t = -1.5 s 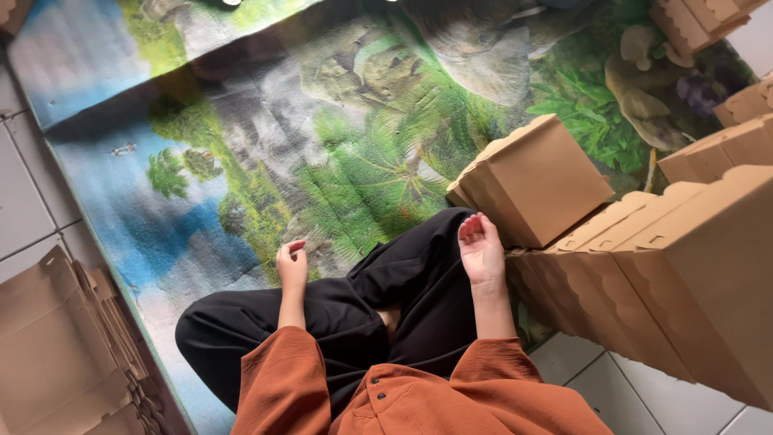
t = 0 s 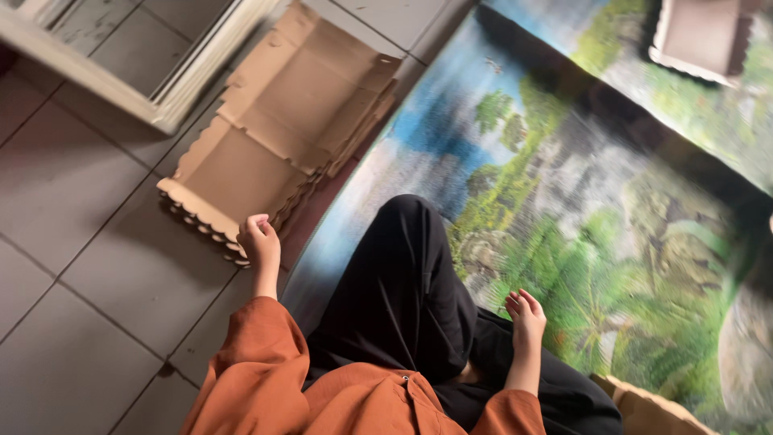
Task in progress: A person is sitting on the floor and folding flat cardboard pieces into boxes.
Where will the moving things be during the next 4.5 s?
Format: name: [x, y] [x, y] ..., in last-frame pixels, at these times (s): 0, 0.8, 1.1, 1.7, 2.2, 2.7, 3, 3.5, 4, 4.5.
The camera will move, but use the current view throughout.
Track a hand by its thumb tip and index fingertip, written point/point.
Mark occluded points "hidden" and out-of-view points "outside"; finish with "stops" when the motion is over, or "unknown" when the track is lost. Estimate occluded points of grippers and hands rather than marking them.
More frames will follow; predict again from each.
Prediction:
flat brown cardboard box blank: [275, 130] [275, 130] [279, 134] [285, 135] [282, 134] [282, 133] [297, 142] [420, 126] [605, 202] [549, 217]
left hand: [263, 225]/[266, 219] [275, 218]/[263, 213] [265, 211]/[263, 216] [274, 209]/[272, 214] [273, 215]/[273, 219] [280, 215]/[276, 220] [314, 268]/[311, 269] [355, 249]/[361, 240] [504, 248]/[513, 237] [502, 232]/[504, 229]
right hand: [518, 297]/[521, 290] [532, 292]/[521, 291] [532, 293]/[520, 292] [510, 259]/[509, 249] [318, 249]/[295, 220] [283, 185]/[308, 184] [314, 210]/[321, 189] [477, 178]/[515, 137] [538, 225]/[571, 238] [543, 284]/[544, 277]

